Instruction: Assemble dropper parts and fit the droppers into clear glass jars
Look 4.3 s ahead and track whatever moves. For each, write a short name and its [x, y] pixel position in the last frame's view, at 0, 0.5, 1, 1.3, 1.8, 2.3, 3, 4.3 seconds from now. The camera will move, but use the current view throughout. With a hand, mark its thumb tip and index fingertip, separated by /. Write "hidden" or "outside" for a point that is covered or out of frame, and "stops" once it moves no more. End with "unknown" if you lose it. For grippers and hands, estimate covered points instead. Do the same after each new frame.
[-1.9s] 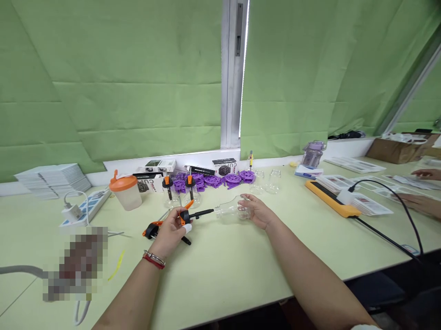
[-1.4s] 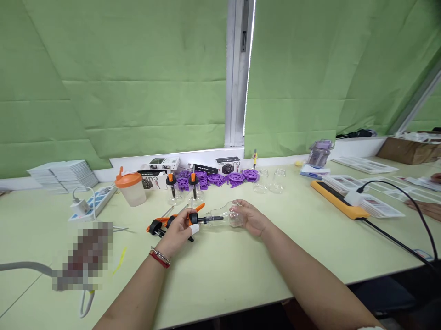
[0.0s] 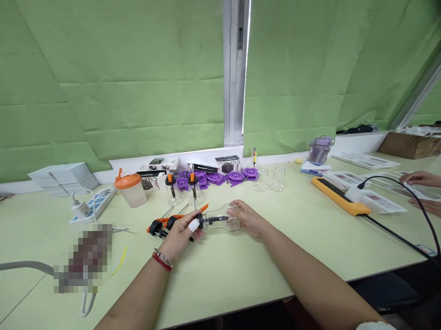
right hand: [229, 209]/[231, 207] [230, 211]/[228, 209] [230, 208]/[228, 211] [231, 208]/[226, 202] [233, 203]/[226, 203] [231, 204]/[227, 212] [232, 205]/[225, 205] [231, 207]/[227, 199]

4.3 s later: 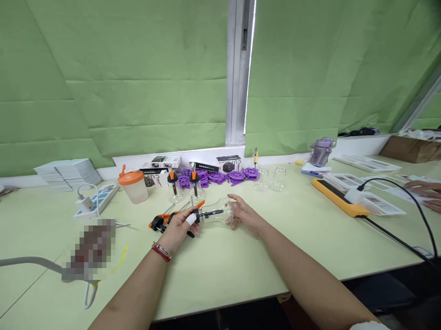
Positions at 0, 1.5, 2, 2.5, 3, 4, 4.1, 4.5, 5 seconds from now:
right hand: [231, 205]/[227, 197] [230, 207]/[225, 205] [231, 208]/[225, 203] [230, 215]/[226, 198] [230, 212]/[225, 200] [230, 208]/[224, 206] [231, 209]/[223, 205] [230, 210]/[225, 201] [229, 216]/[225, 196]

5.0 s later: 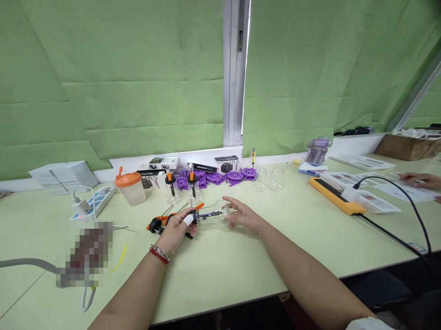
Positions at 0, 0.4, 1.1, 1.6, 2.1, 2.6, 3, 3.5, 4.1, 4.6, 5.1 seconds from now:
clear glass jar: [214, 214] [214, 216] [214, 217] [217, 218] [220, 199] [214, 190] stops
clear glass jar: [259, 181] [259, 181] [259, 181] [259, 181] [259, 181] [259, 181] [259, 181] [260, 179] [257, 179] [236, 195] [224, 210]
black and orange dropper: [194, 217] [193, 217] [194, 218] [199, 218] [220, 185] [213, 176] stops
black and orange dropper: [170, 220] [170, 220] [170, 220] [170, 220] [170, 220] [184, 222] [190, 223] [190, 224] [191, 222] [187, 214] [188, 216]
left hand: [195, 216]/[197, 208] [196, 217]/[198, 209] [196, 218]/[199, 210] [199, 222]/[200, 209] [171, 218]/[176, 209] [188, 222]/[189, 216] [198, 223]/[195, 216] [189, 236]/[196, 216] [194, 235]/[197, 220] [196, 223]/[192, 210] [198, 223]/[194, 209]
right hand: [227, 216]/[223, 197] [226, 211]/[222, 202] [226, 210]/[222, 205] [221, 234]/[215, 205] [215, 209]/[224, 194] [210, 197]/[219, 185] [213, 194]/[221, 182] [252, 182]/[268, 174] [250, 187]/[264, 179] [245, 204]/[242, 186] [234, 218]/[222, 200]

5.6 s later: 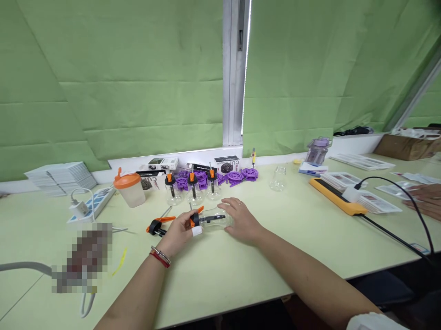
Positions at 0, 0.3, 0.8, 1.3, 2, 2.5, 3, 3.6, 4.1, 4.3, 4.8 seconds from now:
black and orange dropper: [196, 219] [196, 218] [197, 219] [199, 222] [194, 227] stops
left hand: [203, 229]/[201, 211] [201, 223]/[201, 211] [203, 222]/[203, 212] [205, 225]/[207, 216] [194, 211]/[196, 208] [189, 210]/[191, 211] [191, 212]/[192, 227] [193, 212]/[193, 227] [192, 213]/[191, 225] stops
right hand: [229, 227]/[217, 207] [230, 228]/[220, 204] [227, 232]/[225, 204] [228, 211]/[226, 207] [223, 225]/[222, 205] [222, 246]/[220, 210] [223, 245]/[220, 210] [224, 226]/[221, 208] [226, 219]/[222, 214] [227, 218]/[221, 208] [227, 214]/[220, 213]

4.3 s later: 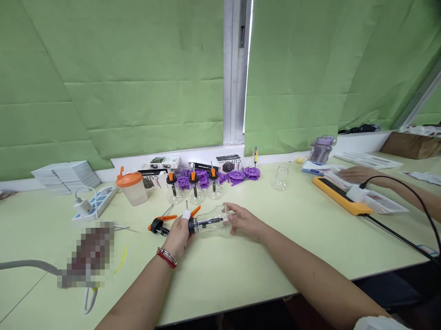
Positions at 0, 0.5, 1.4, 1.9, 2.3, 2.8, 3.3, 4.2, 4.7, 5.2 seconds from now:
right hand: [228, 217]/[222, 207] [228, 213]/[221, 212] [227, 227]/[222, 205] [228, 226]/[223, 204] [228, 223]/[222, 207] [227, 218]/[222, 211] [227, 219]/[221, 211] [227, 228]/[222, 206] [228, 229]/[223, 204] [227, 216]/[222, 217]

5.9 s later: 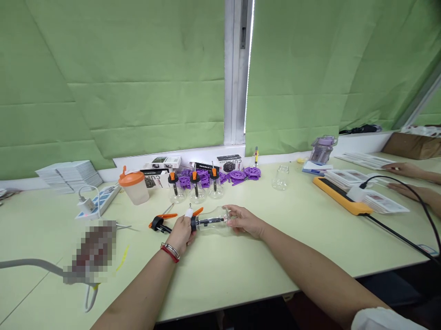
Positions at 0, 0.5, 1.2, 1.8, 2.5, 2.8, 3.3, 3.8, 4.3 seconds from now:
clear glass jar: [216, 221] [218, 218] [237, 194] [231, 187] stops
clear glass jar: [280, 177] [280, 177] [280, 177] [280, 177] [279, 175] [284, 175] [239, 197] [222, 213] [218, 217]
black and orange dropper: [194, 224] [195, 223] [237, 177] [231, 173] stops
black and orange dropper: [157, 224] [157, 224] [161, 224] [175, 228] [188, 226] [187, 225] [184, 218] [187, 215] [196, 215]
left hand: [193, 208]/[193, 220] [192, 209]/[195, 220] [162, 209]/[158, 205] [175, 215]/[176, 218] [190, 238]/[194, 220] [190, 236]/[194, 220] [191, 223]/[188, 212] [196, 220]/[192, 209] [203, 221]/[200, 206]
right hand: [226, 222]/[222, 209] [226, 226]/[223, 204] [232, 201]/[241, 187] [228, 195]/[234, 183] [270, 184]/[287, 180] [274, 182]/[292, 178] [254, 204]/[248, 185] [239, 218]/[227, 199] [228, 228]/[222, 205]

